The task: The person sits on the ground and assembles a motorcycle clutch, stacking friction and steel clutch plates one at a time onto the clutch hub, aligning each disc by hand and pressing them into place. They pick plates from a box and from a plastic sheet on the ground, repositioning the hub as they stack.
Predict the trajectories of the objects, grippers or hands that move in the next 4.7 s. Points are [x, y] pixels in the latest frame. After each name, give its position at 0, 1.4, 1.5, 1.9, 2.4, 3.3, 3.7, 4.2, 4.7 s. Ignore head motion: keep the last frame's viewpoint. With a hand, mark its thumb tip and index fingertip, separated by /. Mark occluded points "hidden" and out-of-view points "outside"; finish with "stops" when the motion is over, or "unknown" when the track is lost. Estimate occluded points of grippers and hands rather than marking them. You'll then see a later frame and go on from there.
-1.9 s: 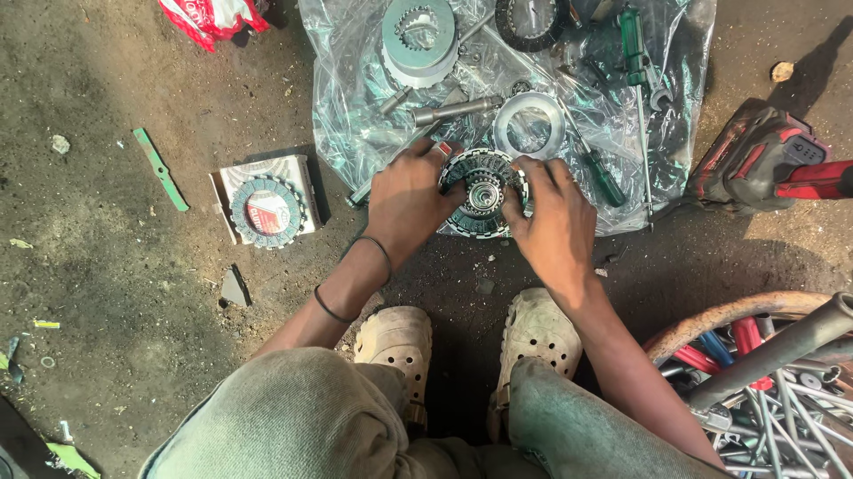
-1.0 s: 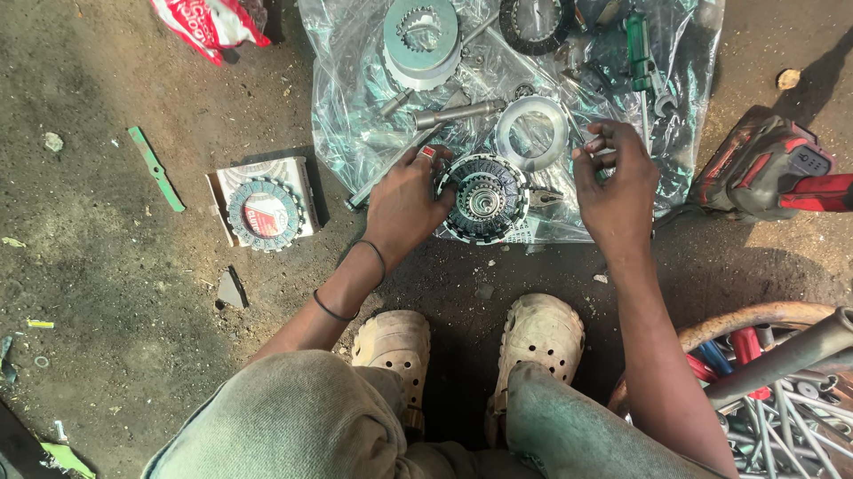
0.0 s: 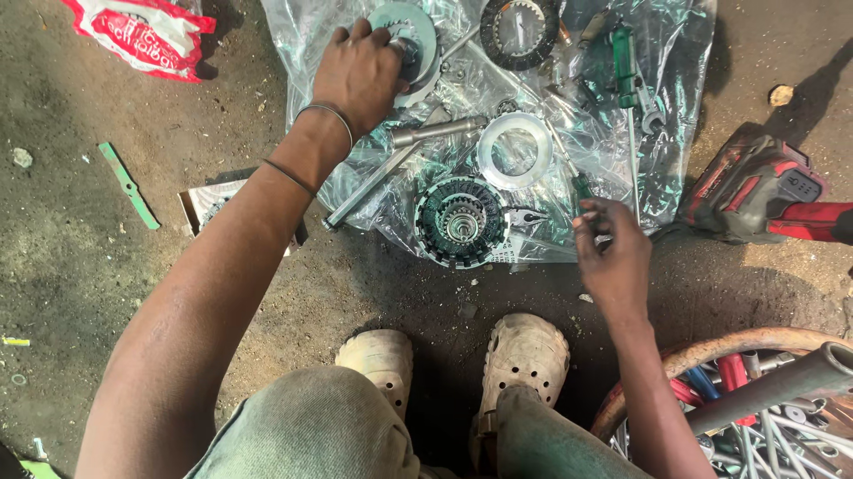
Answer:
steel clutch plate with inner teeth: [401, 40] [427, 90] [424, 87] [450, 90] [417, 113] [423, 181] [413, 234] [397, 212] [414, 206]
left hand: [402, 89]/[393, 66] [435, 124]/[433, 111] [434, 131]/[428, 116] [459, 133]/[440, 119] [446, 149]/[424, 134] [370, 185]/[384, 193] [380, 214]/[391, 210] [363, 206]/[368, 192] [385, 201]/[385, 187]
right hand: [577, 220]/[586, 202] [597, 240]/[604, 224] [597, 242]/[605, 226] [604, 232]/[613, 216] [570, 244]/[578, 228] [490, 207]/[465, 202] [434, 242]/[429, 237] [423, 221]/[421, 210] [440, 214]/[443, 200]

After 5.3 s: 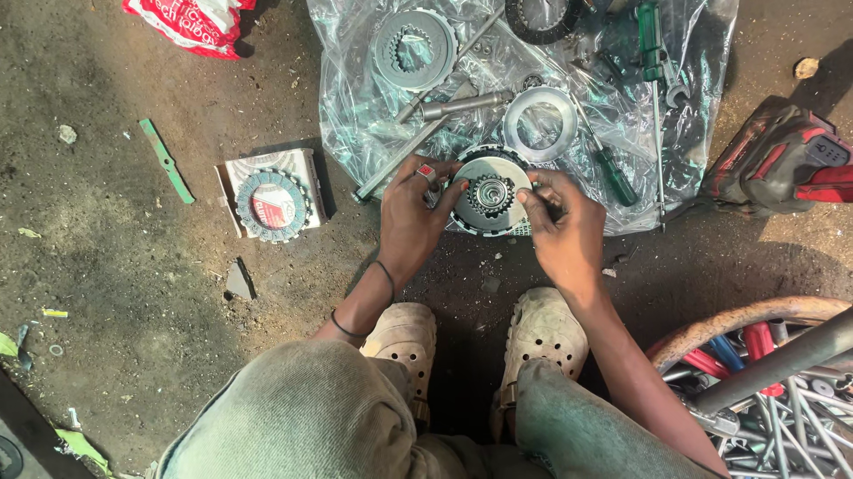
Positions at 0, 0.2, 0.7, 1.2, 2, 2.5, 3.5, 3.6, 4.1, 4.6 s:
friction plate with outer tabs: [273, 204] [273, 204] [273, 204] [273, 204] [273, 204] [279, 207] [284, 196] [288, 193] [271, 191] [500, 207]
left hand: [464, 185]/[459, 164] [464, 183]/[459, 162] [469, 178]/[457, 156] [467, 180]/[453, 158] [362, 138]/[352, 118] [258, 188]/[233, 184] [250, 184]/[236, 192] [250, 184]/[236, 198] [228, 175]/[231, 177] [445, 179]/[462, 187]
right hand: [522, 194]/[530, 173] [518, 193]/[530, 170] [521, 193]/[533, 173] [519, 194]/[539, 182] [584, 198]/[592, 186] [630, 187]/[639, 184] [628, 200]/[635, 189] [633, 200]/[639, 192] [627, 201]/[633, 189] [538, 226]/[538, 209]

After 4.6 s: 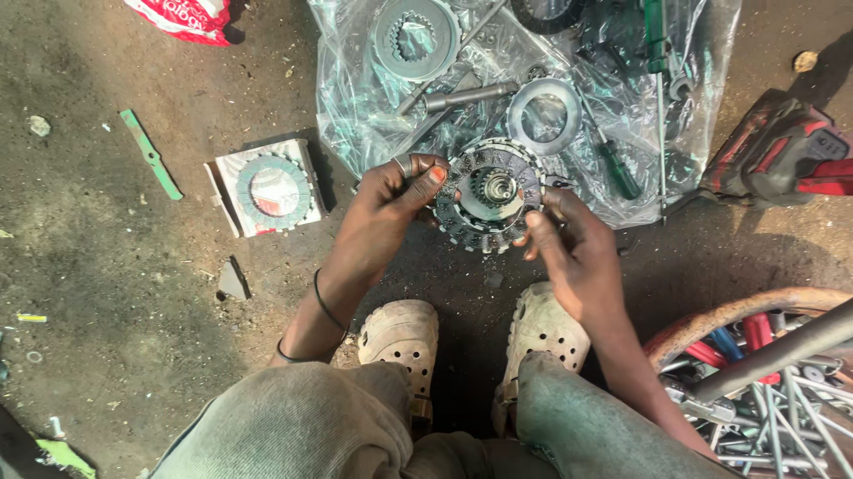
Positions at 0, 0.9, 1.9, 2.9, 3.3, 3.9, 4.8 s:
friction plate with outer tabs: [489, 198] [499, 193] [493, 194] [486, 185] [487, 181] stops
left hand: [438, 172]/[455, 178] [442, 187]/[457, 171] [425, 175]/[446, 166] [435, 197]/[434, 191] [439, 196]/[438, 179] [447, 194]/[436, 182] [451, 191]/[436, 181]
right hand: [532, 215]/[531, 198] [556, 211]/[541, 213] [585, 199]/[538, 222] [524, 190]/[531, 169] [520, 182]/[527, 155] [522, 179]/[528, 153] [521, 178]/[530, 145]

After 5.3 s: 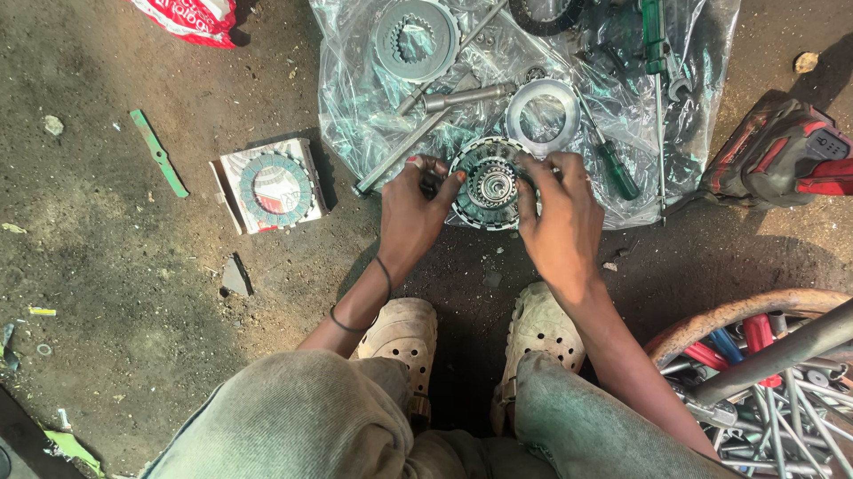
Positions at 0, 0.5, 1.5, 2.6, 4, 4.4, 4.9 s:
steel clutch plate with inner teeth: [414, 40] [414, 40] [412, 49] [397, 71] [388, 75] [430, 86] [496, 174]
left hand: [460, 175]/[441, 179] [427, 147]/[425, 149] [406, 92]/[401, 73] [428, 92]/[405, 82] [409, 53]/[377, 49] [392, 71]/[404, 88] [491, 240]/[499, 208]
right hand: [521, 185]/[526, 158] [558, 177]/[558, 157] [553, 233]/[555, 210] [544, 236]/[545, 216] [539, 241]/[538, 224] [570, 214]/[570, 192] [558, 207]/[526, 195]

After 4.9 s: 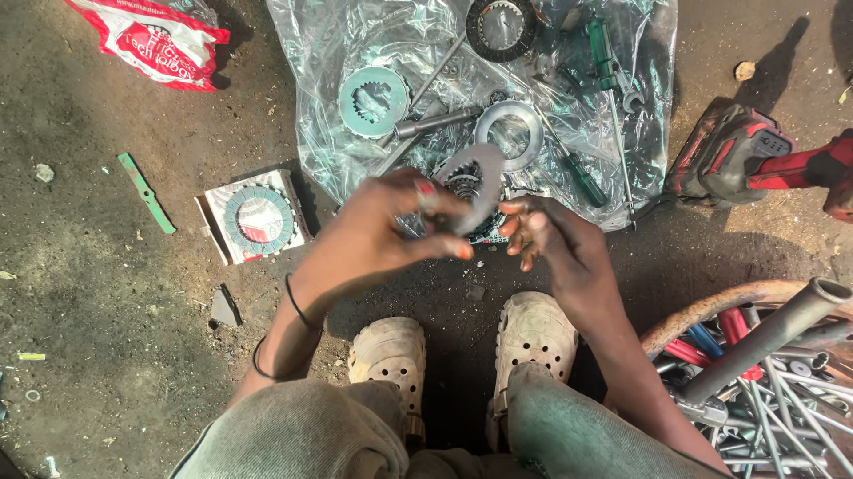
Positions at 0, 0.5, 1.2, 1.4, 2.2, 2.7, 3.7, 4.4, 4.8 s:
steel clutch plate with inner teeth: [467, 190] [532, 212] [476, 225] [475, 212] [467, 211] [473, 210] [467, 210] [469, 209] [464, 202]
left hand: [469, 254]/[475, 222] [473, 244]/[484, 230] [452, 228]/[443, 201] [442, 215]/[438, 196] [445, 210]/[429, 180] [436, 194]/[424, 169] [445, 213]/[433, 175] [444, 214]/[432, 179] [432, 202]/[420, 175]
right hand: [533, 218]/[504, 210] [558, 220]/[546, 214] [497, 246]/[499, 239] [508, 230]/[510, 223] [497, 227]/[506, 211] [504, 218]/[502, 214] [500, 220]/[503, 208] [498, 216]/[515, 196] [515, 214]/[516, 197]

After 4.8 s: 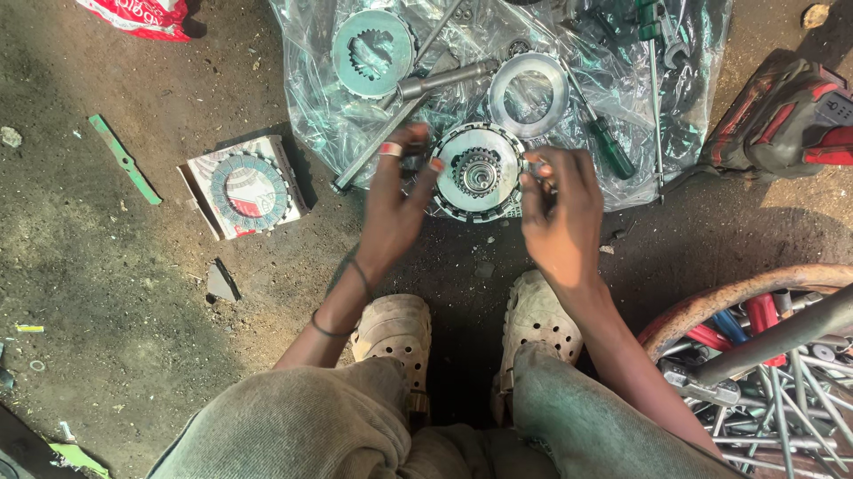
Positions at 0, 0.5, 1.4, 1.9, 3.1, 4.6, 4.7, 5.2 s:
friction plate with outer tabs: [249, 190] [249, 190] [250, 175] [237, 177] [510, 231] [474, 161] stops
left hand: [438, 163]/[426, 131] [228, 140]/[201, 129] [228, 167]/[212, 162] [212, 169]/[201, 163] [440, 217]/[456, 211] [426, 174]/[423, 158] stops
right hand: [530, 176]/[532, 158] [591, 183]/[601, 165] [608, 173]/[614, 158] [608, 172]/[614, 154] [553, 235]/[547, 221] [514, 177]/[518, 158] [515, 175]/[519, 155] [516, 173]/[527, 151]

